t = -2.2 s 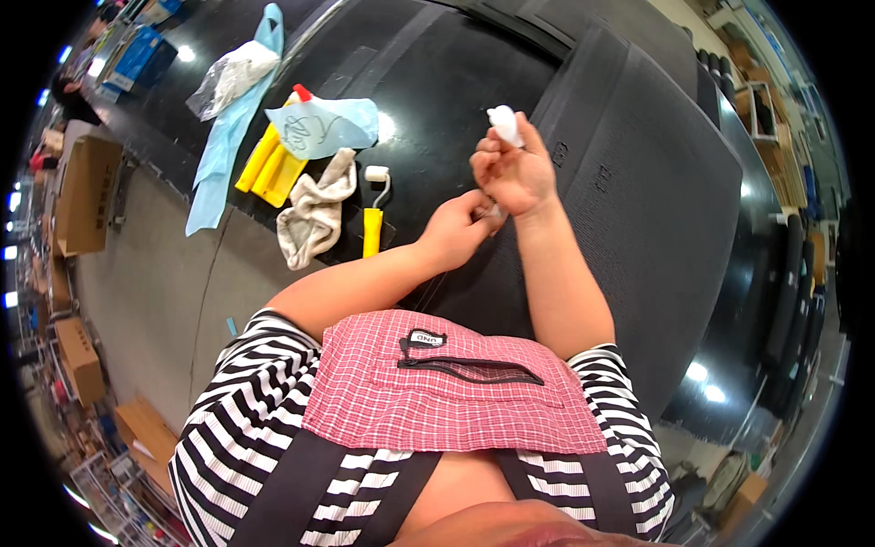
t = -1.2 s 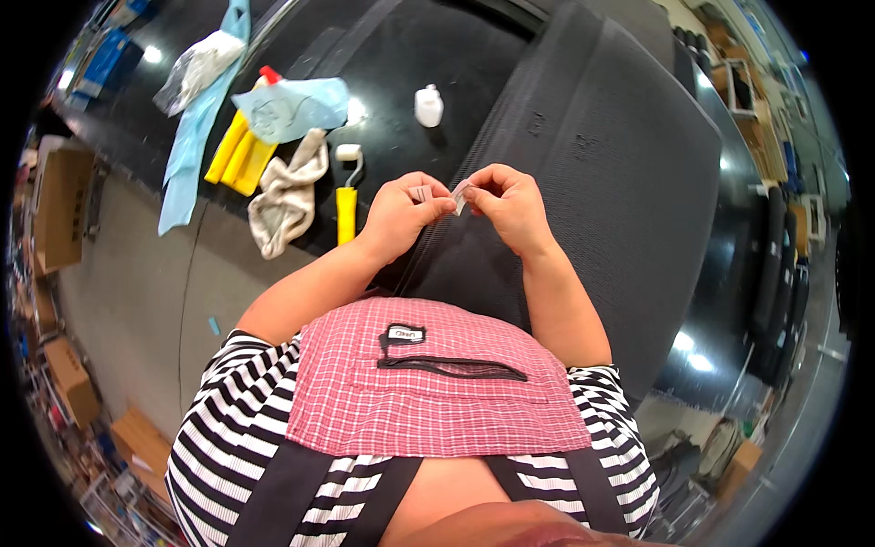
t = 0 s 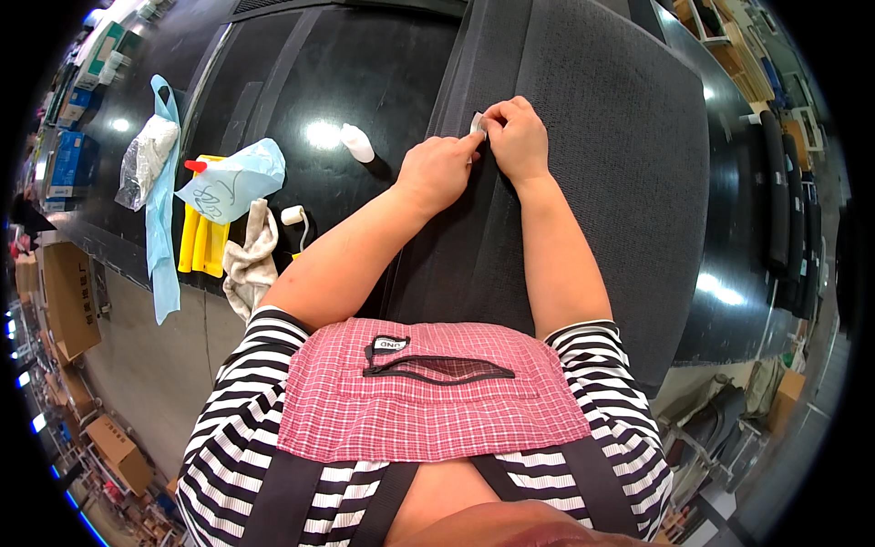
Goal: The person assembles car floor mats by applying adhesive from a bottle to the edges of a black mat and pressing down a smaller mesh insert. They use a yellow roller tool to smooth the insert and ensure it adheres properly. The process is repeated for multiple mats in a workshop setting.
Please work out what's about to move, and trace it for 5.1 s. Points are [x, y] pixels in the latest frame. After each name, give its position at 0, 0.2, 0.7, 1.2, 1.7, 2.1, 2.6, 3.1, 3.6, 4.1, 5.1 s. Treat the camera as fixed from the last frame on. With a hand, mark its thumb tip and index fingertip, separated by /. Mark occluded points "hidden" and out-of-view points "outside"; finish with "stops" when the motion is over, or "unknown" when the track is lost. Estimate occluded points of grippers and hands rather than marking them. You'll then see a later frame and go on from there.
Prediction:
small white label: hidden hidden [465, 153] [510, 189] [522, 204] [527, 206] [545, 197] [536, 146] [536, 136] stops
yellow-handled roller: [299, 246] [299, 246] [299, 246] [299, 246] [299, 246] [299, 246] [299, 246] [299, 246] [299, 246] [299, 246] [312, 264]
left hand: [470, 157]/[478, 141] [471, 155]/[477, 140] [476, 166]/[474, 140] [509, 200]/[521, 200] [520, 210]/[515, 215] [522, 215]/[517, 216] [519, 222]/[519, 214] [520, 190]/[525, 181] [530, 170]/[536, 150] [532, 167]/[533, 150] [325, 294]/[305, 295]
right hand: [487, 119]/[489, 120] [486, 116]/[490, 114] [504, 120]/[508, 114] [525, 186]/[523, 173] [533, 193]/[530, 195] [537, 193]/[536, 195] [559, 184]/[560, 186] [543, 134]/[545, 135] [540, 125]/[542, 126] [539, 123]/[543, 120] [469, 295]/[466, 293]

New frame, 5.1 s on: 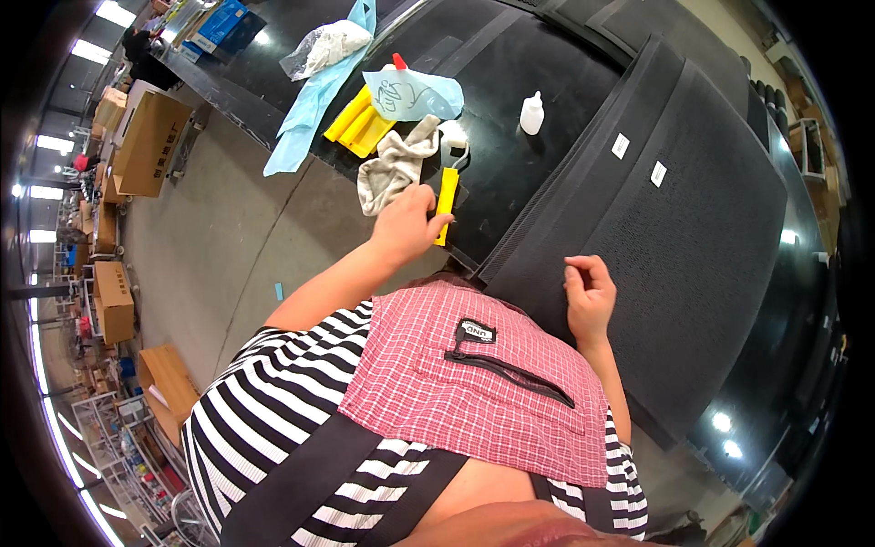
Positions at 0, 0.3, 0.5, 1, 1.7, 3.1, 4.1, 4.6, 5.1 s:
yellow-handled roller: [448, 187] [462, 185] [522, 207] [611, 207] [619, 179] [610, 197] [657, 206] [674, 205] [647, 223]
left hand: [446, 218]/[428, 210] [466, 220]/[449, 205] [503, 245]/[490, 223] [560, 250]/[579, 230] stops
right hand: [567, 268]/[566, 264] [516, 258]/[510, 253] [511, 235]/[508, 224] [600, 225]/[625, 206] [619, 186]/[627, 171] [610, 207]/[620, 191] [660, 209]/[665, 198] [674, 211]/[680, 195] [646, 230]/[656, 215]

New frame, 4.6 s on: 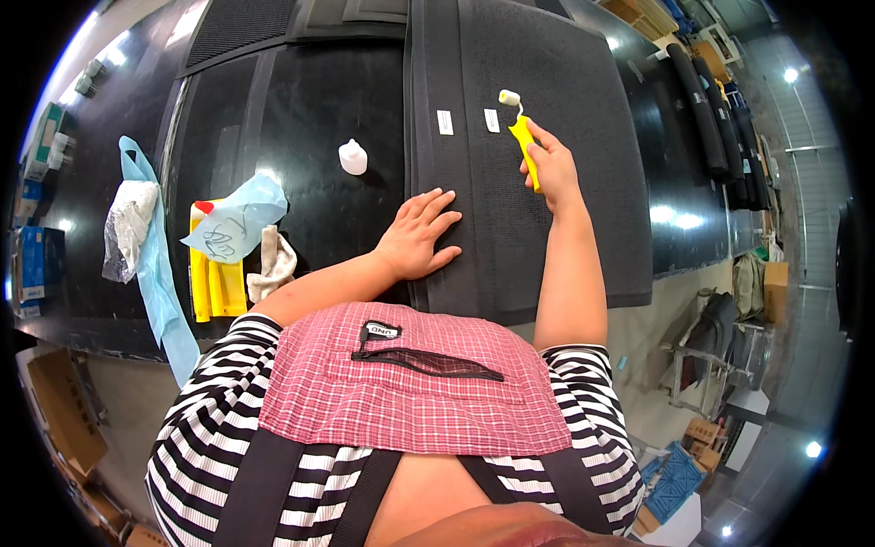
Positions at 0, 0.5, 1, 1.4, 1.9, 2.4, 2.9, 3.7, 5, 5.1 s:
yellow-handled roller: [525, 139] [510, 170] [516, 184] [512, 162] [505, 143] [506, 183] [310, 260] stops
bundle of folded black mats: [525, 161] [525, 161] [525, 161] [525, 161] [525, 161] [525, 161] [525, 161] [531, 166] outside outside
right hand: [529, 147]/[524, 126] [514, 178]/[512, 157] [522, 191]/[519, 169] [515, 171]/[514, 149] [511, 148]/[507, 130] [517, 194]/[495, 177] [317, 267]/[321, 255] [619, 216]/[624, 210] [708, 47]/[697, 41] [696, 15]/[684, 15]

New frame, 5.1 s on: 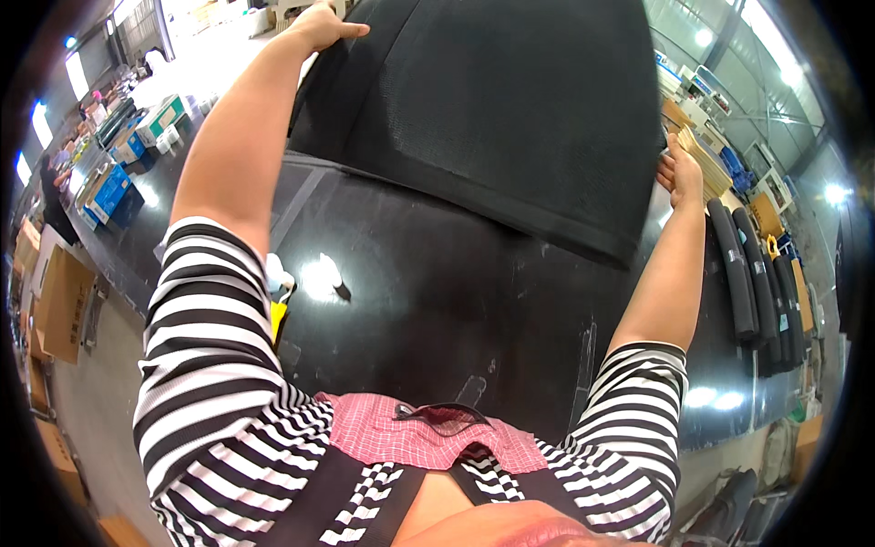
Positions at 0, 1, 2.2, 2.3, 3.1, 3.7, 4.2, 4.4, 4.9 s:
small white label: [460, 22] [420, 106] hidden hidden hidden hidden hidden hidden hidden
bundle of folded black mats: [485, 89] [455, 155] hidden hidden hidden hidden hidden hidden hidden
left hand: [360, 33]/[325, 5] [423, 430]/[432, 411] outside outside outside outside unknown
right hand: [672, 138]/[666, 144] [465, 421]/[463, 398] outside outside outside outside outside [327, 531]/[325, 524] outside

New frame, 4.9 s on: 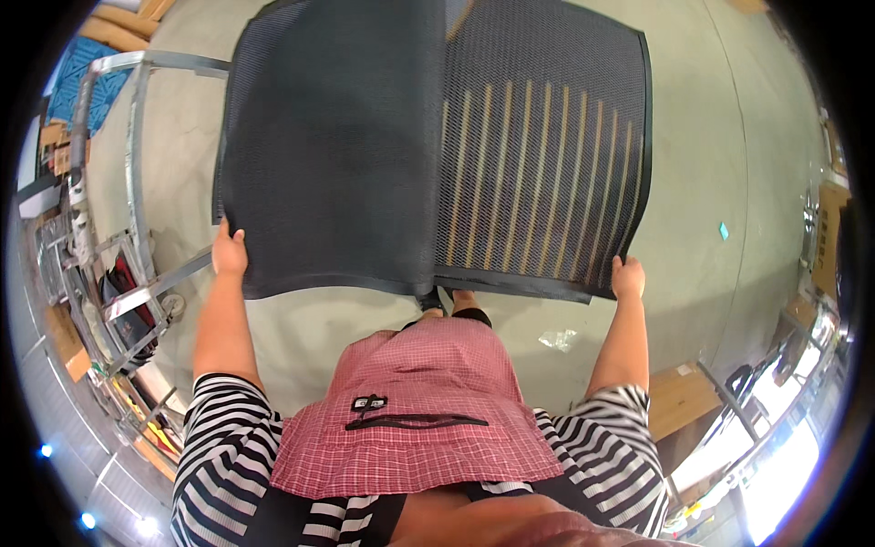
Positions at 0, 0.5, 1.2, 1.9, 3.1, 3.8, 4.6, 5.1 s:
black mesh mat with tan stripes: [335, 157] [260, 157] [257, 167] [233, 128] [251, 141] [263, 134] [194, 155] [170, 160]
black mesh mat with tan stripes: [526, 157] [338, 118] [337, 125] [353, 112] [351, 122] [339, 117] [318, 118] [289, 116]
left hand: [238, 231]/[223, 216] [212, 217]/[202, 203] [214, 134]/[234, 147] [209, 128]/[203, 117] [230, 128]/[218, 119] [238, 129]/[223, 121] [287, 140]/[272, 140] [241, 153]/[222, 151]
right hand: [616, 259]/[622, 263] [278, 278]/[293, 275] [447, 190]/[491, 186] [456, 189]/[502, 193] [464, 189]/[507, 189] [450, 180]/[484, 186] [423, 185]/[486, 175] [411, 182]/[456, 172]

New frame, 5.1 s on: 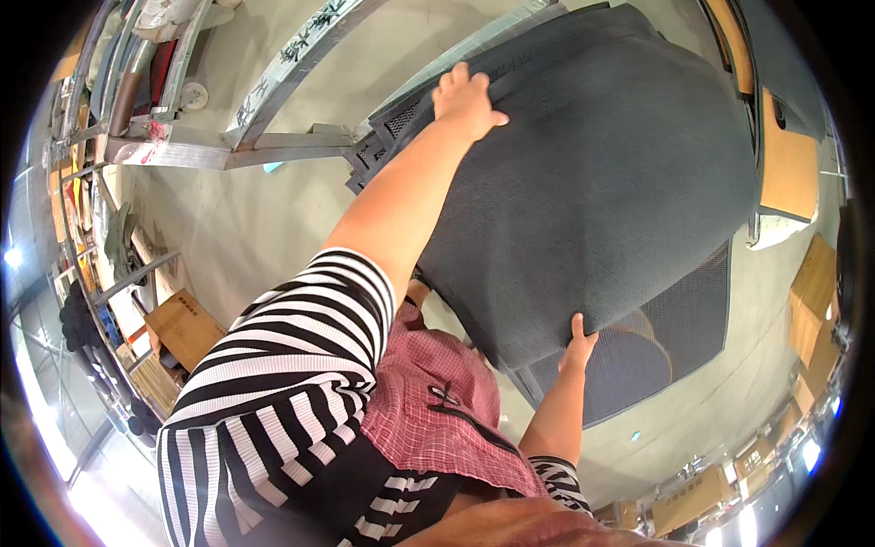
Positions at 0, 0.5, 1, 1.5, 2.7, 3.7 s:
black mesh mat with tan stripes: [499, 68] [530, 114] [555, 157] [539, 188] outside outside
black mesh mat with tan stripes: [595, 185] [577, 239] [595, 265] [596, 283] outside outside
left hand: [502, 119]/[479, 79] [506, 176]/[491, 135] [510, 237]/[486, 186] [522, 241]/[502, 208] outside outside
right hand: [576, 314]/[593, 323] [623, 382]/[624, 369] [596, 379]/[601, 376] [590, 370]/[598, 369] outside outside

